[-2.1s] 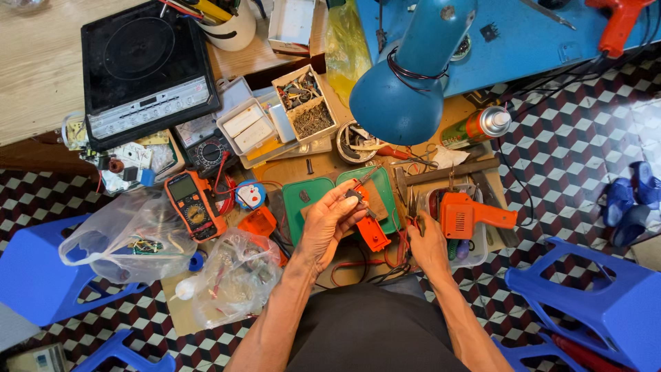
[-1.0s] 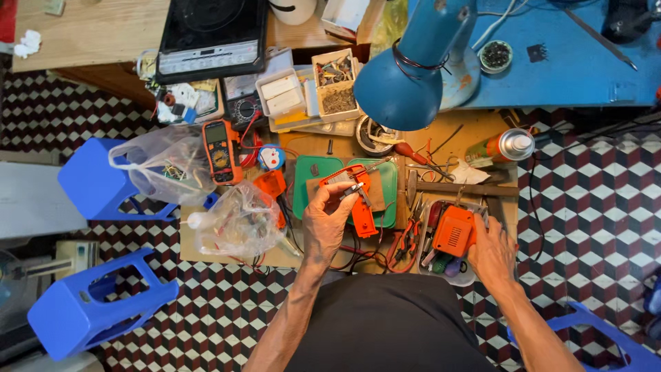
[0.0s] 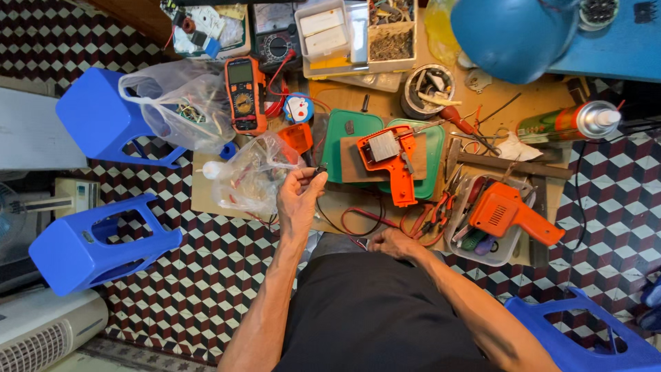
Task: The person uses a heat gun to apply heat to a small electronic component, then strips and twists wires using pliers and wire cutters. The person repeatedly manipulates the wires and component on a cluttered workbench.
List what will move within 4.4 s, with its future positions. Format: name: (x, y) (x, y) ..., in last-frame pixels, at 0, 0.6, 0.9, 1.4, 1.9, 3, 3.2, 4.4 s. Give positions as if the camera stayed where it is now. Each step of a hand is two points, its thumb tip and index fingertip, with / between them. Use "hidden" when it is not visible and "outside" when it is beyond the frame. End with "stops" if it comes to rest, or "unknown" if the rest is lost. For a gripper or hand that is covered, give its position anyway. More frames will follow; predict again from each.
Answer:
small black switch component: (319, 170) (324, 188) (347, 194) (382, 168) (396, 134) (427, 112) (429, 110) (445, 103)
orange soldering gun: (504, 212) (504, 212) (504, 212) (511, 198) (512, 198) (518, 176) (516, 172) (582, 150)
left hand: (322, 175)/(317, 172) (323, 195)/(320, 190) (343, 206)/(343, 196) (379, 179)/(378, 169) (390, 143)/(386, 139) (426, 119)/(422, 113) (426, 117)/(422, 112) (444, 111)/(439, 103)
right hand: (374, 249)/(373, 249) (374, 250)/(375, 240) (413, 234)/(412, 236) (523, 228)/(546, 194) (534, 224)/(545, 197) (466, 189)/(478, 169) (466, 186)/(476, 169) (511, 154)/(512, 152)

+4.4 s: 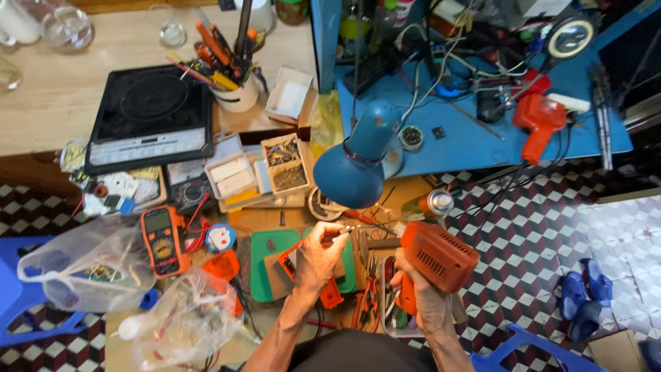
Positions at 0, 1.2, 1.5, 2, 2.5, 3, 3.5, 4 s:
small black switch component: (345, 229) (334, 230) (329, 230) stops
orange soldering gun: (436, 258) (446, 180) (469, 203) (414, 266) (408, 268) stops
left hand: (346, 235)/(341, 230) (329, 232)/(329, 226) (321, 232)/(321, 225) stops
right hand: (402, 260)/(403, 257) (420, 181)/(428, 180) (435, 204)/(439, 202) (380, 275)/(381, 266) (376, 281)/(375, 272) stops

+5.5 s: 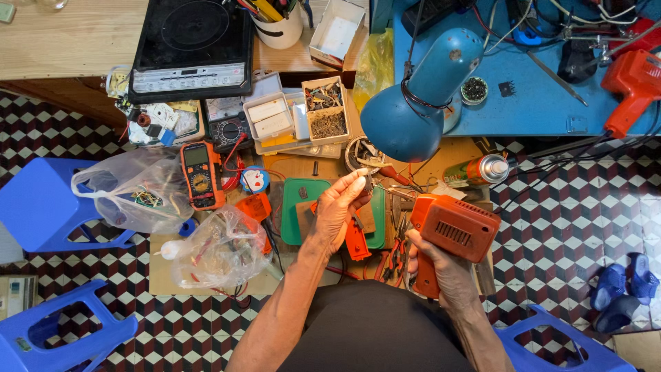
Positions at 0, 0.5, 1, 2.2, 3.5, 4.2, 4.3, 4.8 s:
small black switch component: (368, 182) (377, 181) (453, 204) (409, 192) (366, 173) (364, 212) (364, 214) (288, 228)
orange soldering gun: (453, 229) (467, 234) (561, 301) (526, 256) (419, 243) (431, 256) (432, 255) (436, 268)
left hand: (361, 182)/(366, 172) (370, 181)/(375, 174) (450, 205)/(452, 200) (418, 201)/(416, 188) (364, 179)/(357, 171) (368, 215)/(364, 210) (368, 219)/(364, 213) (288, 237)/(283, 229)
right hand: (416, 239)/(416, 232) (428, 243)/(426, 235) (510, 290)/(504, 281) (480, 257)/(480, 247) (439, 256)/(440, 233) (456, 261)/(450, 245) (457, 258)/(449, 240) (456, 284)/(474, 257)

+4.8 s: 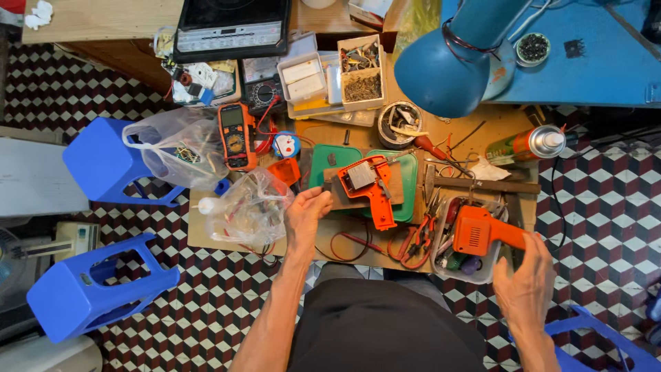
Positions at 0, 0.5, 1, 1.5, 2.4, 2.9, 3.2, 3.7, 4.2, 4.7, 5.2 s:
small black switch component: (326, 189) (297, 257) stops
black cable with red wire end: hidden hidden (381, 325) (381, 325) (413, 308) outside outside outside outside outside outside
left hand: (325, 194)/(321, 188) (288, 202)/(291, 193) (317, 313)/(318, 316) (371, 315)/(370, 311) (413, 317)/(407, 316) outside outside outside outside outside outside
right hand: (501, 260)/(527, 232) (411, 367)/(443, 356) outside outside/(405, 371) (415, 313)/(418, 311) outside outside outside outside outside outside

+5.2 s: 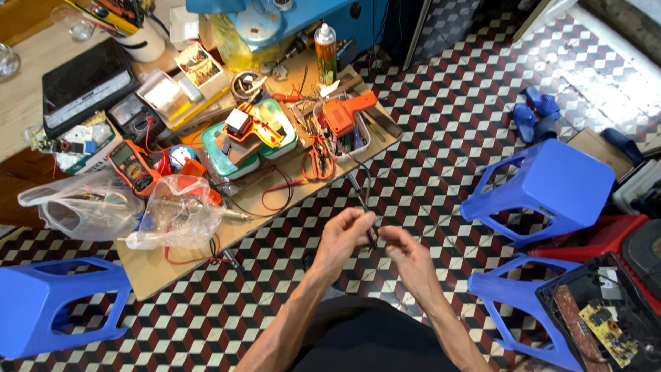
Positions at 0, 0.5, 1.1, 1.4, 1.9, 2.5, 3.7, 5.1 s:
black cable with red wire end: (370, 222) (375, 231) (377, 218) (377, 222) (382, 236) (356, 248) (296, 184) (296, 153)
left hand: (369, 216)/(373, 223) (358, 209)/(368, 210) (355, 195)/(365, 185) (362, 209)/(366, 192) (343, 219)/(367, 223) (296, 245)/(305, 247) (282, 175)/(288, 176) (280, 141)/(289, 143)
right hand: (390, 249)/(382, 231) (384, 239)/(375, 236) (381, 251)/(376, 240) (387, 239)/(375, 237) (428, 232)/(423, 222) (393, 235)/(397, 235) (293, 158)/(295, 169) (291, 124)/(291, 134)

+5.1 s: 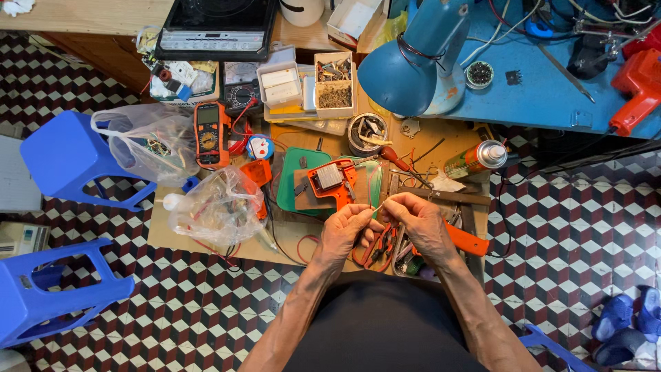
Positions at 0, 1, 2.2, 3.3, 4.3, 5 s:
black cable with red wire end: (372, 215) (382, 231) (346, 221) (327, 240) (308, 236) (379, 196)
red-handled scissors: (378, 248) (378, 248) (378, 248) (374, 254) (363, 274) (400, 237)
left hand: (366, 210)/(373, 210) (379, 230)/(382, 230) (354, 200)/(367, 202) (312, 220)/(319, 227) (331, 195)/(342, 201) (388, 185)/(390, 187)
right hand: (391, 202)/(383, 207) (404, 180)/(388, 180) (480, 208)/(472, 204) (364, 264)/(371, 261) (356, 288)/(350, 296) (382, 244)/(401, 248)

